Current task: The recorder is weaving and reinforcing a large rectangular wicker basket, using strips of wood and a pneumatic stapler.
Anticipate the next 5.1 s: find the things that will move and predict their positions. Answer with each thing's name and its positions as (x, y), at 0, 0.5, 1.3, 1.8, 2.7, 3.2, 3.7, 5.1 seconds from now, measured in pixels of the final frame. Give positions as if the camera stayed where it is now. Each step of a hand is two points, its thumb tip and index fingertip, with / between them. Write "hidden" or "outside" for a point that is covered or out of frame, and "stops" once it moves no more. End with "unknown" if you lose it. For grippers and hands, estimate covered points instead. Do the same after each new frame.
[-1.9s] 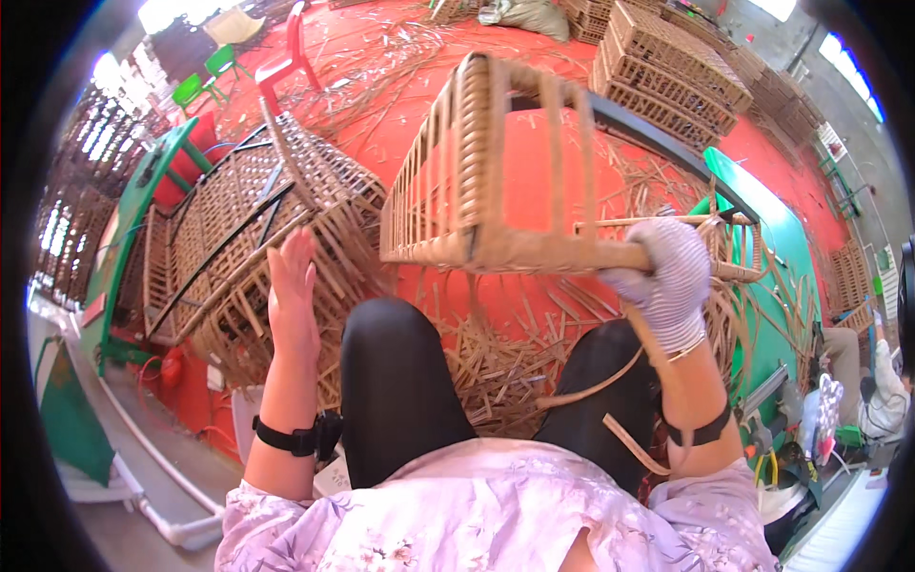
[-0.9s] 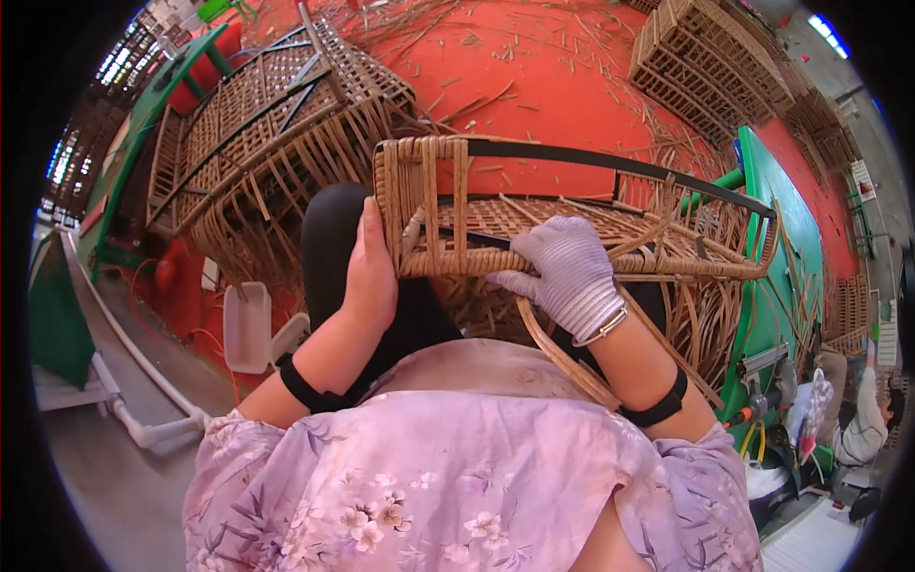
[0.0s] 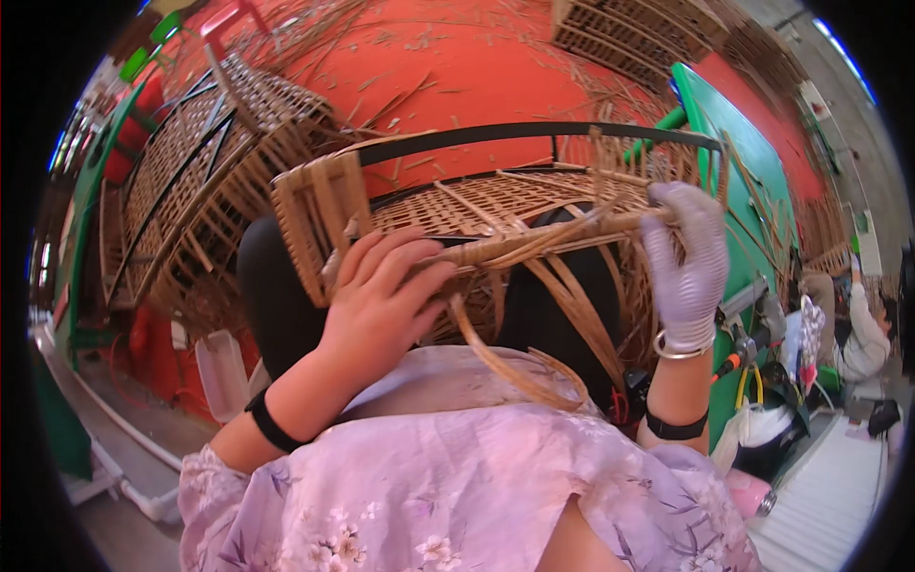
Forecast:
rectangular wicker basket with black frame: (508, 207) (528, 200) (509, 194) (503, 185) (504, 176) (504, 169) (515, 168) (554, 164)
tan wicker strip: (497, 366) (497, 366) (497, 366) (435, 369) (374, 84) (374, 104) (382, 101) (381, 141)
left hand: (435, 303)/(449, 271) (413, 282)/(433, 239) (427, 265)/(442, 227) (395, 305)/(410, 286) (387, 85)/(380, 96) (391, 81)/(382, 88) (403, 86)/(385, 102) (395, 112)/(390, 110)
right hand: (648, 220)/(658, 194) (679, 224)/(677, 199) (698, 236)/(698, 209) (622, 221)/(627, 176) (466, 259)/(466, 231) (427, 241)/(430, 220) (422, 245)/(436, 227) (412, 138)/(421, 151)

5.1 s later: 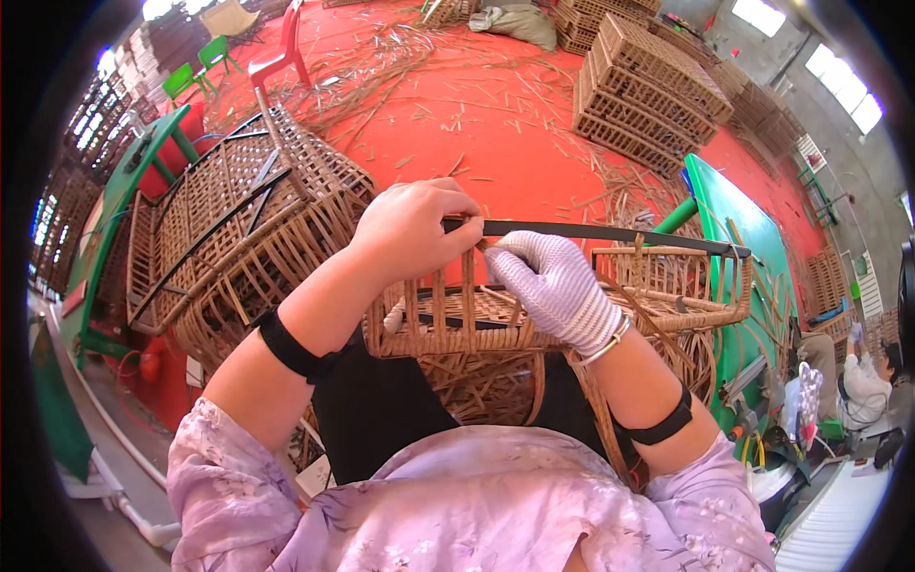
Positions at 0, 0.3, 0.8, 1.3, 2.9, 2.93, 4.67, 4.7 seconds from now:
rectangular wicker basket with black frame: (600, 283) (552, 294) (549, 291) (555, 292) (565, 299) (565, 300) (588, 296) (589, 296)
tan wicker strip: (472, 257) (471, 238) (472, 242) (473, 246) (476, 236) (477, 236) (479, 249) (480, 249)
left hand: (475, 225)/(466, 219) (464, 206)/(455, 212) (474, 234)/(468, 207) (486, 237)/(478, 226) (487, 247)/(490, 220) (489, 246)/(489, 219) (509, 218)/(471, 238) (511, 218)/(473, 239)
right hand: (494, 256)/(495, 265) (491, 206)/(513, 207) (476, 200)/(496, 200) (505, 267)/(506, 240) (479, 210)/(502, 223) (482, 205)/(501, 215) (567, 324)/(555, 324) (581, 328)/(569, 328)

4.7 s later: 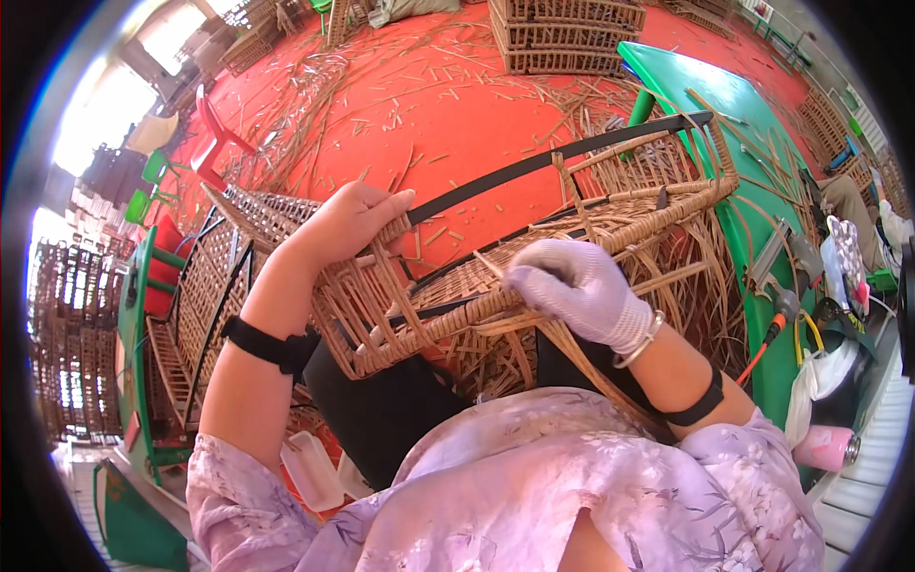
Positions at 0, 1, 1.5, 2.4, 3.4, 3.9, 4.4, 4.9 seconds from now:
rectangular wicker basket with black frame: (536, 236) (553, 244) (510, 255) (477, 272) (468, 281) (515, 258) (562, 237) (554, 227)
gray pneumatic stapler: (786, 266) (783, 264) (793, 260) (468, 186) (430, 224) (698, 190) (779, 293) (787, 263)
tan wicker strip: (392, 243) (386, 235) (387, 238) (392, 246) (398, 238) (408, 234) hidden hidden
left hand: (413, 199)/(396, 233) (399, 190)/(390, 231) (422, 189)/(406, 235) (429, 187)/(423, 231) (430, 185)/(425, 230) (434, 191)/(421, 233) (390, 194)/(383, 234) (380, 192)/(380, 229)
right hand: (513, 279)/(508, 282) (804, 274)/(793, 280) (809, 249)/(801, 257) (570, 253)/(563, 196) (520, 262)/(509, 209) (712, 226)/(701, 209) (790, 280)/(782, 284) (792, 280)/(799, 290)

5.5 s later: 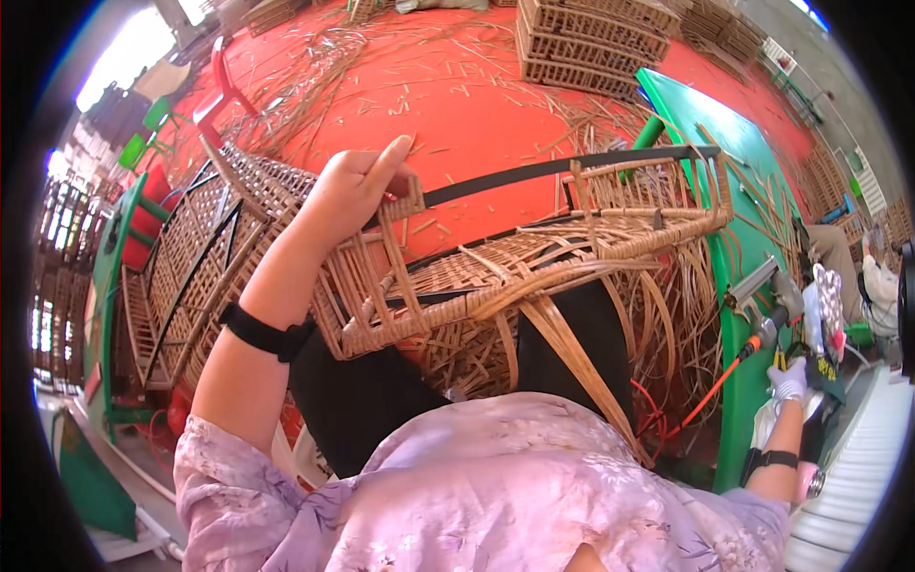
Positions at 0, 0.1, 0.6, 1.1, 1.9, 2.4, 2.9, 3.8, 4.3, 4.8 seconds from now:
rectangular wicker basket with black frame: (522, 250) (515, 249) (501, 254) (478, 261) (477, 260) (496, 255) (534, 254) (536, 249) (494, 250) (460, 258)
yellow-handled cutters: (781, 357) (783, 357) (827, 291) (486, 190) (457, 197) (684, 158) (779, 318) hidden hidden hidden
left hand: (406, 147)/(402, 183) (403, 143)/(405, 181) (399, 132)/(413, 173) (404, 143)/(418, 188) (405, 146)/(413, 188) (407, 151)/(401, 185) (401, 205)/(401, 193) (383, 216)/(376, 182) (372, 197)/(372, 173) (375, 192)/(378, 171)
right hand: (773, 370)/(794, 360) (775, 368)/(796, 361) (811, 282)/(829, 272) (540, 201)/(529, 155) (502, 196)/(504, 169) (675, 181)/(699, 150) (764, 312)/(788, 316) (699, 248)/(699, 215) (688, 252)/(684, 235) (590, 247)/(584, 207)

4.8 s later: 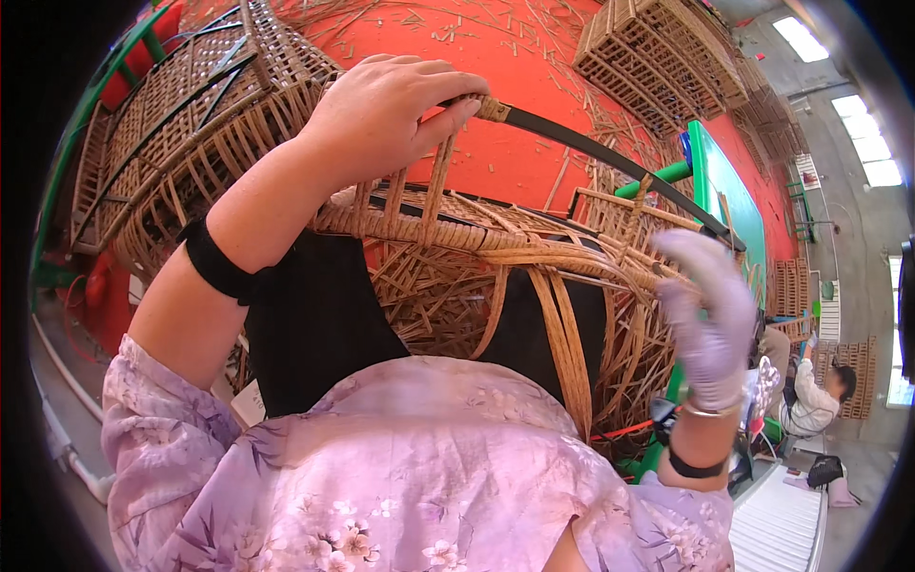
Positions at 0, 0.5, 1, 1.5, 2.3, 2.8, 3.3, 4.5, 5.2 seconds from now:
rectangular wicker basket with black frame: (522, 222) (521, 218) (521, 224) (524, 220) (573, 238) (577, 224) (574, 219) (569, 224) (562, 213)
tan wicker strip: (572, 260) (613, 257) (564, 247) (509, 203) (463, 106) (509, 122) (488, 122) (501, 167) (495, 143)
left hand: (469, 107)/(478, 86) (478, 128)/(490, 101) (479, 131)/(492, 102) (481, 124)/(492, 99) (466, 123)/(484, 97) (499, 137)/(516, 100) (505, 147)/(511, 108) (511, 137)/(503, 115) (510, 149)/(517, 120)
right hand: (661, 280)/(671, 243) (463, 294)/(481, 286) (561, 260)/(552, 253) (541, 188)/(539, 176) (479, 263)/(490, 241) (470, 241)/(478, 233) (481, 213)/(481, 212) (521, 179)/(527, 180) (516, 107)/(517, 100)

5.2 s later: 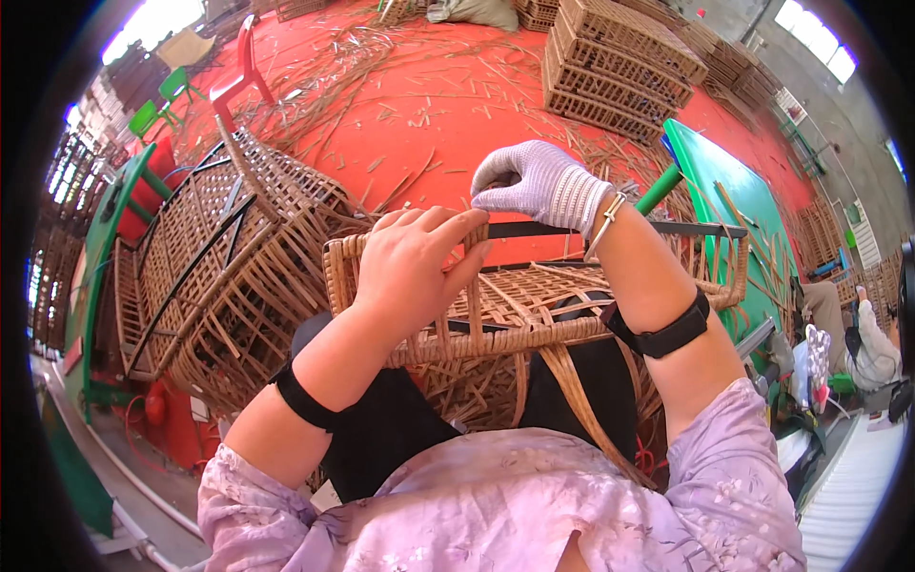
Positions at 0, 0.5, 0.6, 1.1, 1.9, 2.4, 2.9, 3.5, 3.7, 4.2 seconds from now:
rectangular wicker basket with black frame: (543, 289) (531, 295) (536, 296) (549, 297) (544, 294) (560, 295) (580, 300) (578, 300) (581, 297) (590, 300)
tan wicker strip: (476, 236) (471, 235) (475, 237) (479, 254) (480, 232) (473, 232) (484, 230) stops
left hand: (479, 249)/(478, 220) (481, 249)/(480, 223) (483, 248)/(482, 224) (477, 241)/(479, 221) (478, 240)/(471, 212) (483, 244)/(485, 216) (482, 238)/(477, 216) (486, 245)/(484, 227) (492, 255)/(504, 221) (506, 225)/(473, 229)
right hand: (476, 203)/(478, 192) (506, 266)/(512, 245) (506, 291)/(511, 264) (484, 264)/(483, 271) (475, 200)/(500, 193) (459, 212)/(483, 214) (509, 267)/(508, 254) (497, 249)/(496, 278) (518, 238)/(508, 269) (547, 250)/(533, 288)

